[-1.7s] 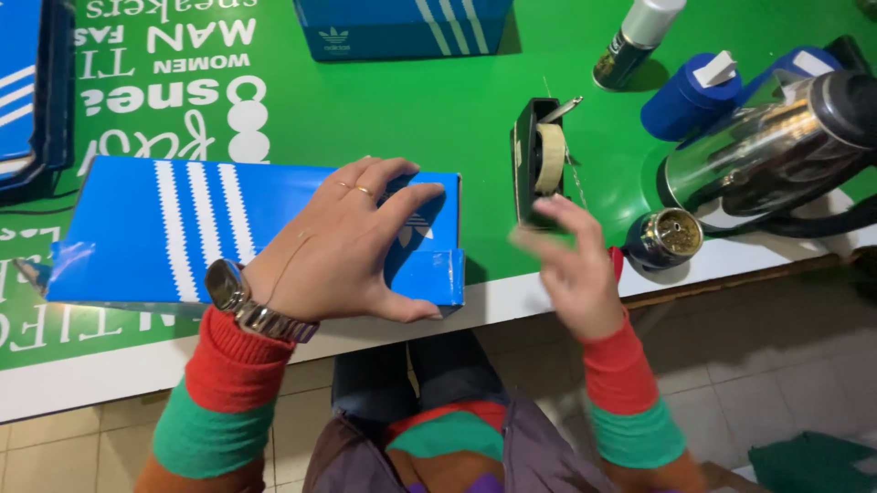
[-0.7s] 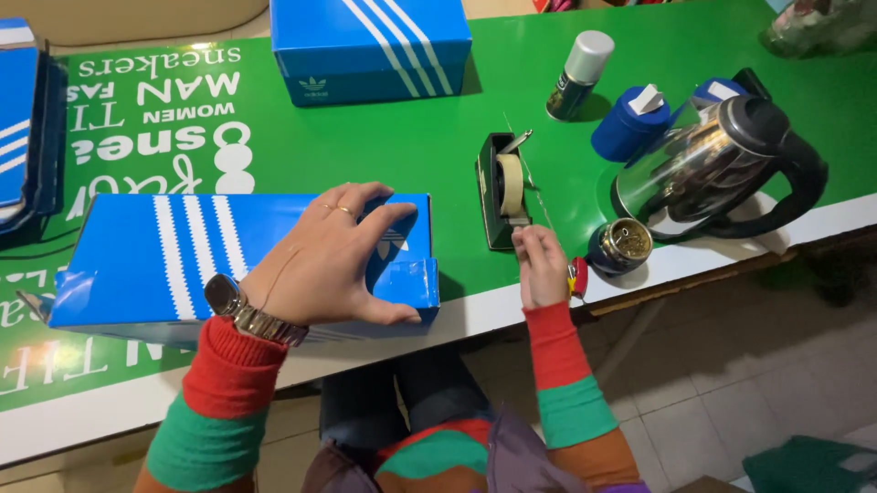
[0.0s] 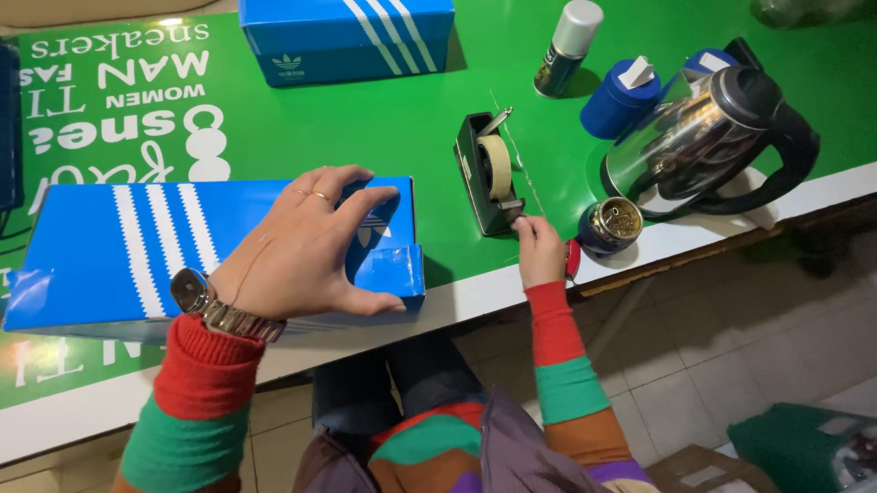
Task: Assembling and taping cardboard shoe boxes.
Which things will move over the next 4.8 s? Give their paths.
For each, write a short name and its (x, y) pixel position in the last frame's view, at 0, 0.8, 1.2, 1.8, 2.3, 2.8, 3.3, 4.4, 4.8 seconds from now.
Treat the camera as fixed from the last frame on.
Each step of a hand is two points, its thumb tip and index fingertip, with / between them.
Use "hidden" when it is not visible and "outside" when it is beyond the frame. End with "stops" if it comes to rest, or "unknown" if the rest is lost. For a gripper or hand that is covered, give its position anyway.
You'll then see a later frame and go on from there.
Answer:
left hand: (396, 308)/(390, 187) (399, 312)/(385, 191) (400, 312)/(390, 188) (400, 311)/(390, 190) (399, 312)/(389, 190) (395, 310)/(388, 189) (398, 315)/(388, 191) (400, 314)/(382, 201) (401, 308)/(364, 223)
right hand: (520, 220)/(517, 222) (532, 244)/(531, 240) (466, 270)/(458, 277) (432, 256)/(435, 271) (429, 259)/(428, 274) (423, 282)/(435, 306) (442, 327)/(406, 272) (439, 253)/(421, 243) (403, 242)/(397, 247)

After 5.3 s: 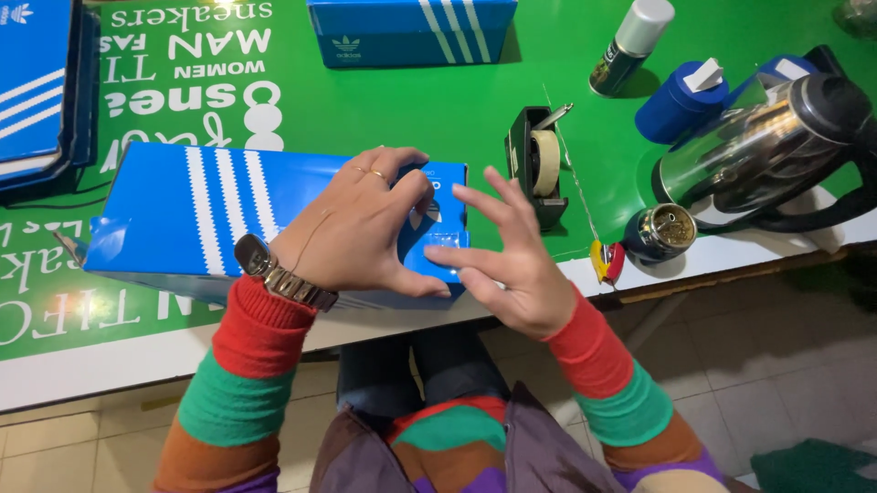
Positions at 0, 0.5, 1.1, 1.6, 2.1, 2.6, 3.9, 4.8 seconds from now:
blue shoe box with taped flaps: (279, 222) (282, 220) (286, 213) (286, 214) (287, 212) (288, 216) (281, 224) (295, 207)
right hand: (472, 275)/(442, 261) (517, 293)/(484, 276) (566, 192)/(557, 190) (546, 191)/(543, 190) (556, 218)/(548, 216) (554, 226)/(548, 227) (446, 275)/(498, 278) (458, 278)/(473, 292)

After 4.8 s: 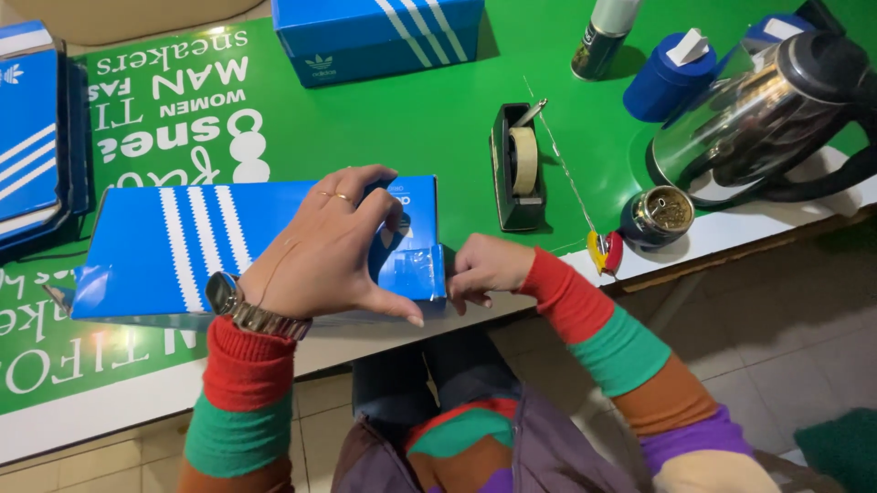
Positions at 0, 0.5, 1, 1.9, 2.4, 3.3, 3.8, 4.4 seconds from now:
blue shoe box with taped flaps: (263, 251) (269, 248) (262, 248) (252, 259) (246, 269) stops
left hand: (419, 324)/(387, 223) (419, 275)/(381, 228) (425, 311)/(379, 231) (418, 283)/(379, 233) (419, 281)/(382, 237) (424, 274)/(382, 233) stops
right hand: (448, 294)/(466, 306) (427, 306)/(436, 237) (433, 312)/(426, 264) (440, 313)/(431, 282) (563, 217)/(567, 203) (534, 239)/(525, 235) (546, 234)/(543, 235) (516, 243)/(516, 241)

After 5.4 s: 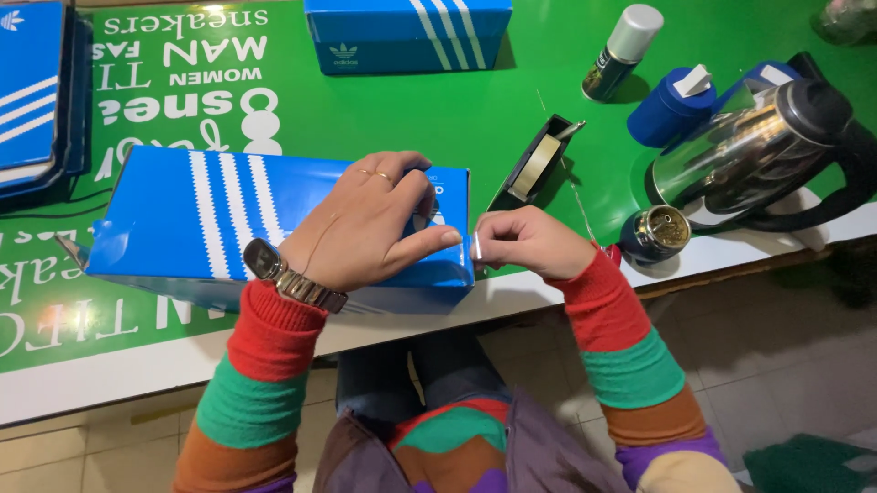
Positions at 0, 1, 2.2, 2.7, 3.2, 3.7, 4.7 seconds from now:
blue shoe box with taped flaps: (281, 229) (283, 232) (288, 228) (293, 234) (290, 239) (288, 236) (292, 256)
left hand: (452, 239)/(416, 210) (452, 243)/(414, 214) (443, 236)/(415, 213) (458, 252)/(440, 225) (459, 240)/(431, 242) (458, 243)/(428, 250) (463, 240)/(433, 250)
right hand: (477, 247)/(481, 261) (488, 277)/(485, 281) (444, 319)/(432, 245) (451, 309)/(466, 239) (447, 307)/(469, 239) (448, 302)/(456, 286) (450, 351)/(454, 327)

